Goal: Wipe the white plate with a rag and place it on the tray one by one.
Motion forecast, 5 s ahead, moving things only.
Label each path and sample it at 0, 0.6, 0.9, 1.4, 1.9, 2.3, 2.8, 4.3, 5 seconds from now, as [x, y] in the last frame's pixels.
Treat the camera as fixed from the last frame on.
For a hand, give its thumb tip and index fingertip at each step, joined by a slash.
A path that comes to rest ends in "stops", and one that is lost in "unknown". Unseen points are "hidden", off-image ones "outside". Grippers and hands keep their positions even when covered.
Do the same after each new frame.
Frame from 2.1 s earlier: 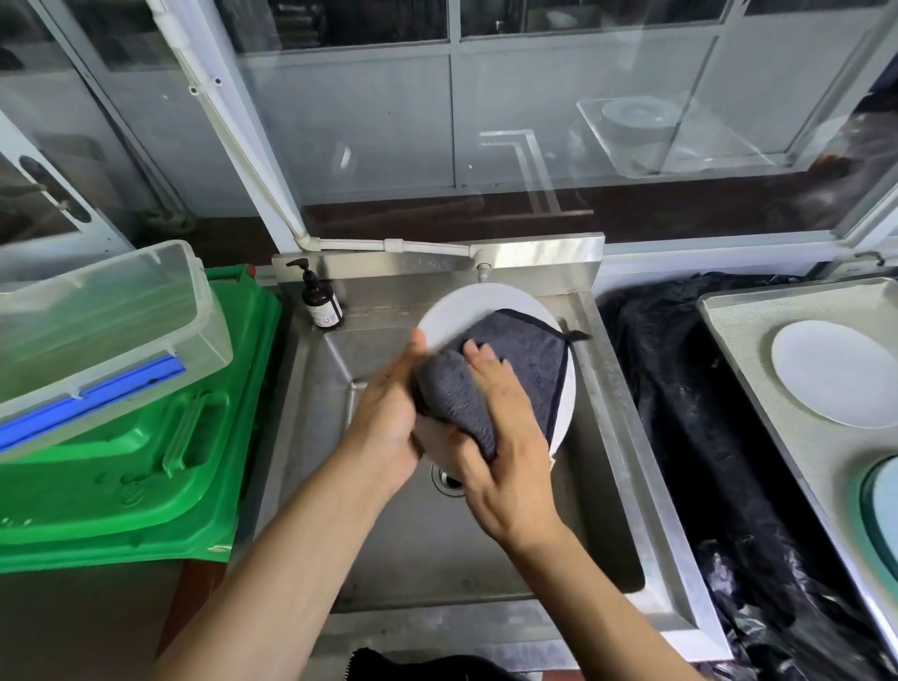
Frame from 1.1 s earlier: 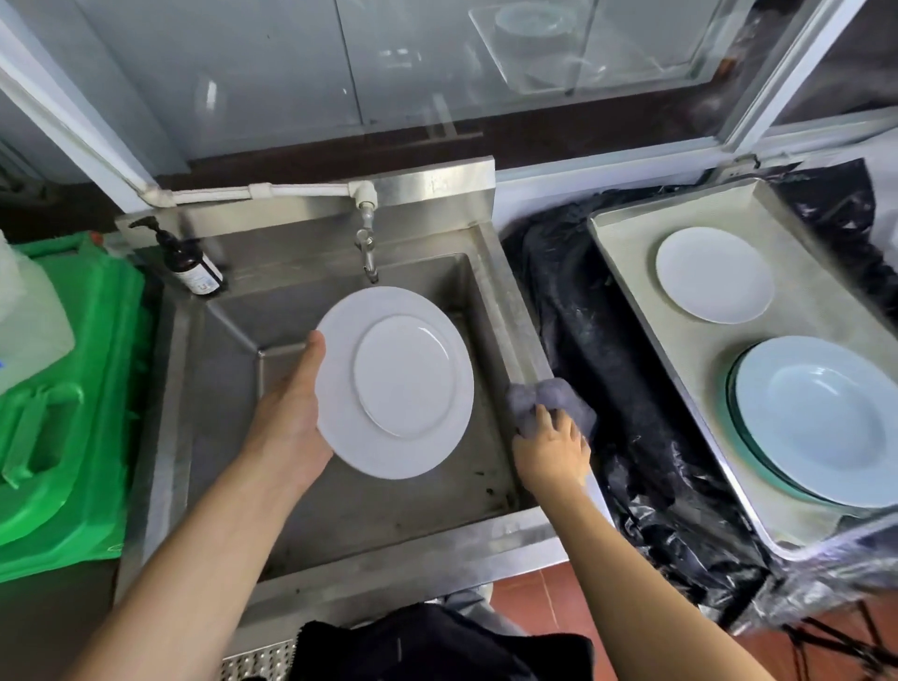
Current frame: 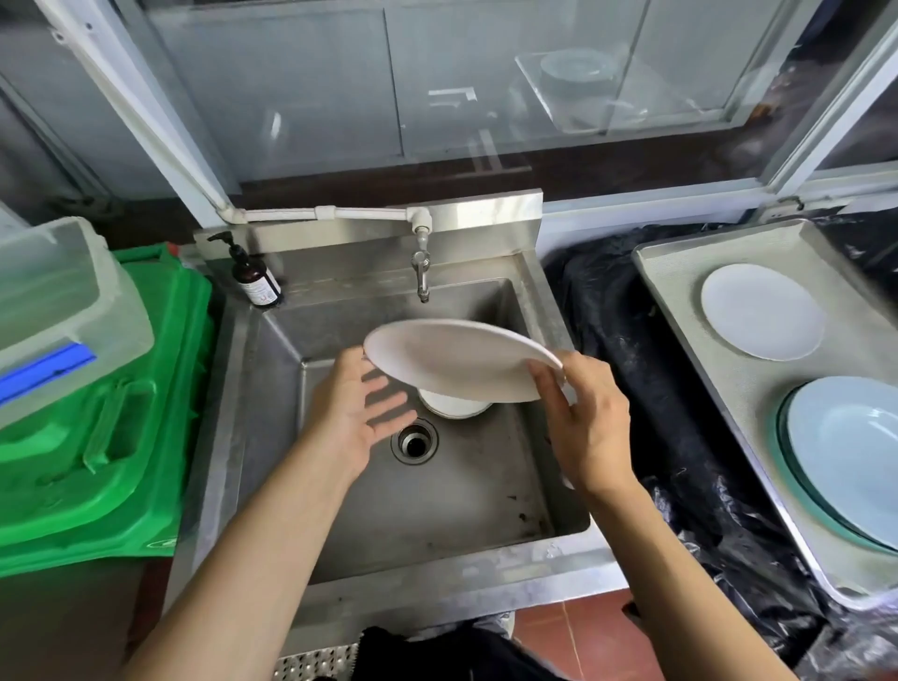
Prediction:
white plate: [460, 359] [452, 390] [460, 393] [565, 383] [720, 377] [786, 353] [776, 310] [766, 308] [766, 308]
left hand: [370, 347]/[390, 359] [371, 372]/[384, 367] [379, 374]/[396, 357] [481, 347]/[502, 339] [646, 338]/[657, 340] [715, 326]/[728, 334] [723, 300]/[736, 303] [662, 306]/[687, 289] [442, 369]/[461, 359]
right hand: [540, 366]/[534, 361] [535, 379]/[538, 366] [563, 389]/[540, 383] [672, 385]/[640, 370] [836, 380]/[813, 364] [881, 345]/[853, 336] [840, 297]/[828, 304] [735, 304]/[720, 296] [532, 377]/[522, 364]

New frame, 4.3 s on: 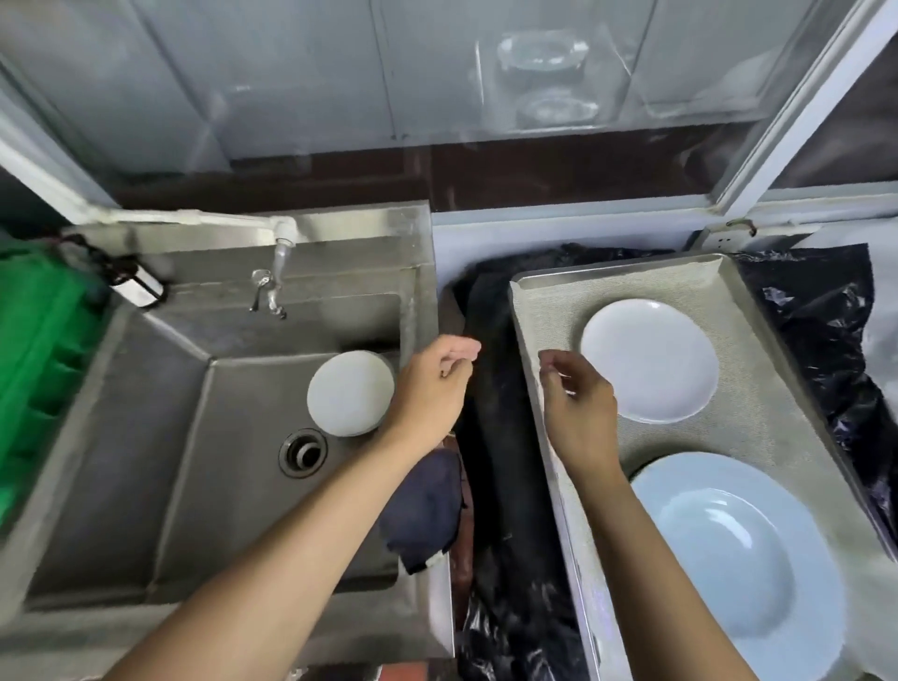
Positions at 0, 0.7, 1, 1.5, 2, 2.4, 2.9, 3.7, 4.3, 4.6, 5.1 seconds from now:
white plate: [351, 393] [351, 393] [351, 393] [351, 393] [347, 392] [353, 393] [334, 408] [284, 456] [266, 455] [250, 444] [241, 438]
left hand: [452, 366]/[479, 350] [198, 416]/[214, 408] [187, 439]/[196, 428] [255, 430]/[266, 420] [302, 408]/[308, 390] [309, 402]/[313, 384] [287, 418]/[287, 395] [233, 488]/[230, 470] [205, 463]/[204, 449] [185, 433]/[211, 433] [172, 417]/[191, 427]
right hand: [545, 369]/[534, 358] [303, 432]/[297, 415] [273, 452]/[267, 439] [333, 432]/[329, 421] [381, 402]/[388, 388] [388, 398]/[395, 391] [377, 408]/[380, 402] [318, 422]/[323, 419] [311, 461]/[304, 457] [285, 476]/[283, 469] [326, 469]/[330, 456]

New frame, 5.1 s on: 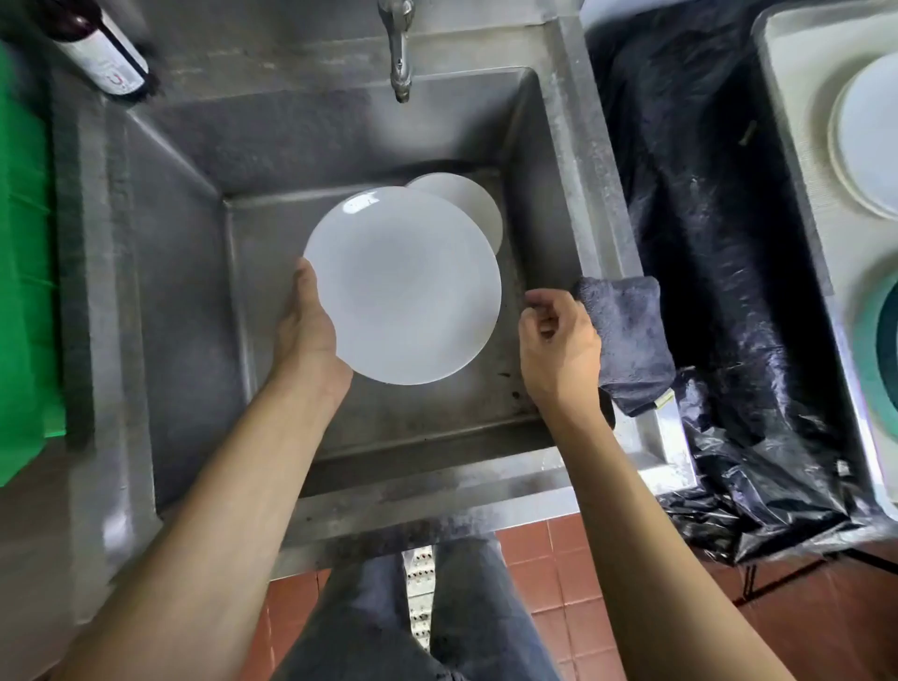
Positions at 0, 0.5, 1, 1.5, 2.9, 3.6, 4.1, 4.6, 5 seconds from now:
dark gray rag: [627, 340] [604, 312] [584, 162] [490, 128] [448, 109] [438, 243] [480, 43] [389, 79] [360, 135]
white plate: [401, 285] [449, 290] [486, 264] [501, 245] [449, 224] [349, 149] [361, 122] [386, 190] [384, 189]
left hand: [304, 260]/[333, 273] [335, 237]/[361, 251] [341, 159]/[399, 196] [296, 89]/[391, 136] [235, 92]/[319, 126] outside/[144, 45] outside [94, 13]/[202, 73] [98, 13]/[210, 84]
right hand: [534, 313]/[530, 297] [605, 356]/[629, 300] [607, 222]/[674, 123] [465, 193]/[501, 47] [373, 181]/[401, 15] [409, 357]/[389, 226] [437, 80]/outside [281, 137]/outside [247, 221]/[234, 49]

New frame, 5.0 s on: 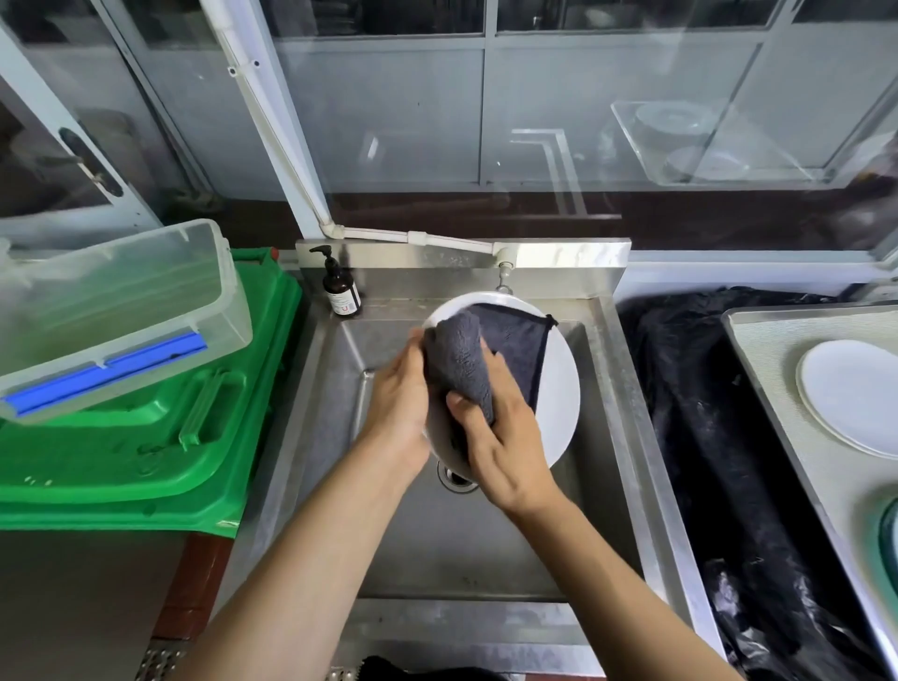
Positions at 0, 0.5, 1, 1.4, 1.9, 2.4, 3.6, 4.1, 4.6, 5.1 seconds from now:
dark gray rag: [484, 361] [537, 384] [490, 415] [479, 411] [575, 389] [577, 419] [486, 336] [466, 404] [550, 399] [490, 329]
white plate: [500, 388] [467, 385] [453, 381] [454, 362] [479, 375] [480, 373] [469, 419] [480, 374] [466, 370] [479, 412]
left hand: [423, 328]/[449, 349] [394, 319]/[411, 337] [373, 322]/[394, 346] [382, 327]/[399, 344] [406, 342]/[407, 359] [398, 334]/[428, 336] [443, 351]/[462, 352] [430, 320]/[464, 354] [404, 320]/[425, 323] [443, 349]/[463, 348]
right hand: [456, 393]/[459, 341] [540, 407]/[545, 360] [494, 449]/[492, 399] [476, 441]/[474, 409] [543, 382]/[547, 384] [556, 378]/[550, 390] [491, 349]/[480, 324] [433, 453]/[447, 381] [536, 413]/[528, 419] [485, 346]/[475, 324]

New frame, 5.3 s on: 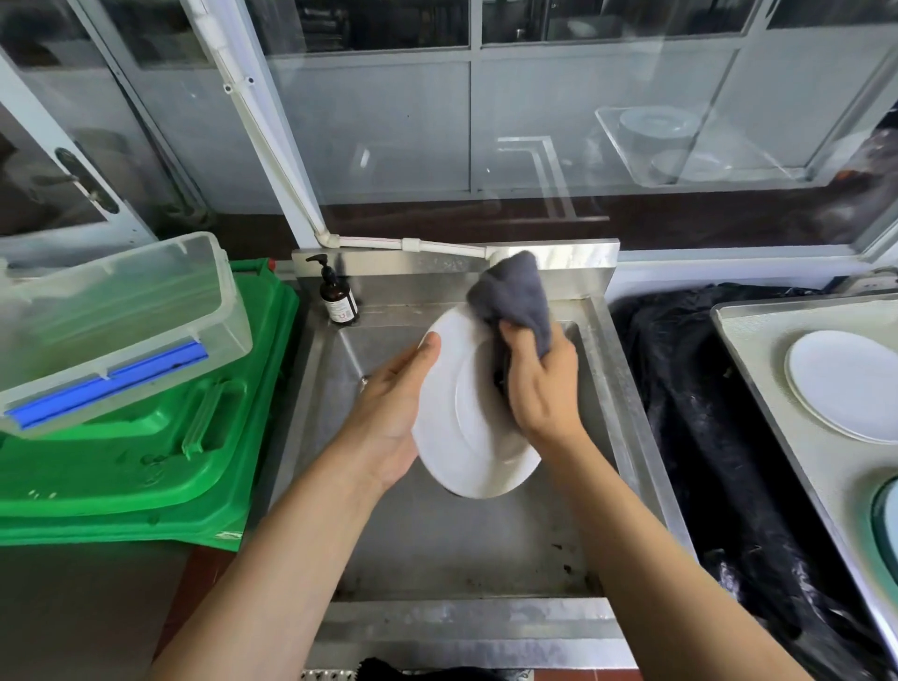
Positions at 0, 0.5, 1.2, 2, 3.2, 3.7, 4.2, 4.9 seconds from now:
dark gray rag: [512, 302] [513, 347] [513, 369] [530, 455] [644, 498] [641, 544] stops
white plate: [474, 400] [472, 397] [468, 378] [474, 388] [547, 446] [613, 438] [547, 419] [604, 415]
left hand: [440, 340]/[457, 342] [437, 337]/[455, 344] [418, 328]/[438, 334] [414, 339]/[435, 348] [507, 390]/[516, 394] [614, 448]/[627, 429] [569, 487]/[565, 429] [539, 377]/[546, 360]
right hand: [511, 325]/[505, 336] [506, 368]/[507, 340] [493, 392]/[508, 350] [530, 472]/[537, 420] [637, 519]/[650, 490] [642, 388]/[623, 431] [620, 434]/[613, 431] [685, 439]/[685, 431]

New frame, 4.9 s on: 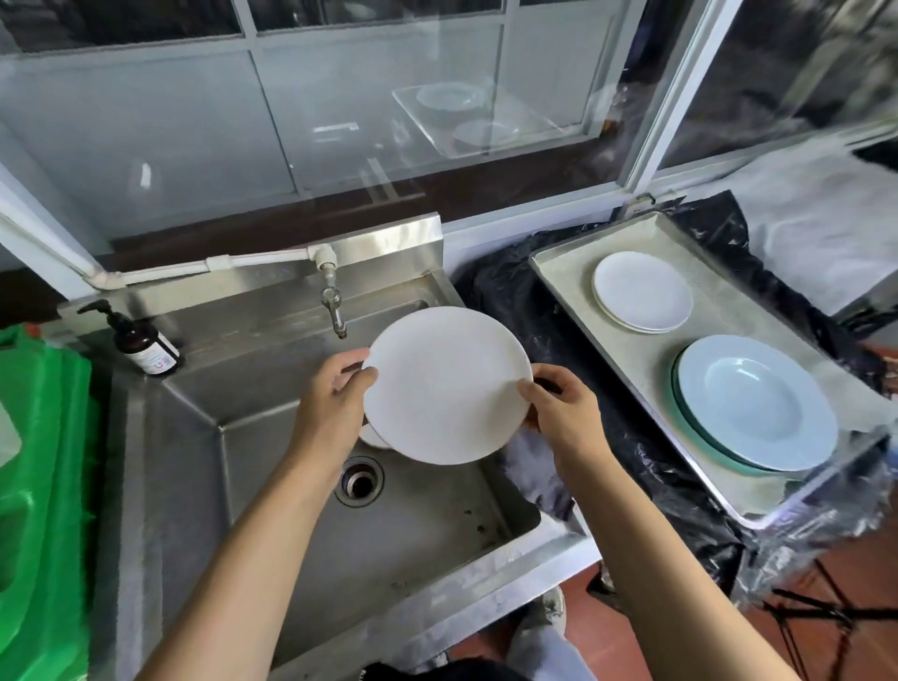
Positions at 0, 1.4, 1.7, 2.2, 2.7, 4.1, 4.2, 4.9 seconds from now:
white plate: [446, 385] [647, 307] [641, 296] [639, 296] [636, 292] [636, 292] [636, 292] hidden
left hand: [375, 368]/[377, 350] [637, 274]/[634, 275] [620, 274]/[614, 273] [628, 286]/[617, 279] [630, 291]/[632, 280] [362, 477]/[371, 461] [356, 494]/[365, 478] [356, 469]/[364, 454]
right hand: [522, 381]/[520, 374] [705, 297]/[691, 299] [699, 285]/[703, 294] [696, 287]/[689, 294] [684, 282]/[673, 274] [439, 452]/[421, 440] [432, 467]/[415, 457] [440, 438]/[430, 429]

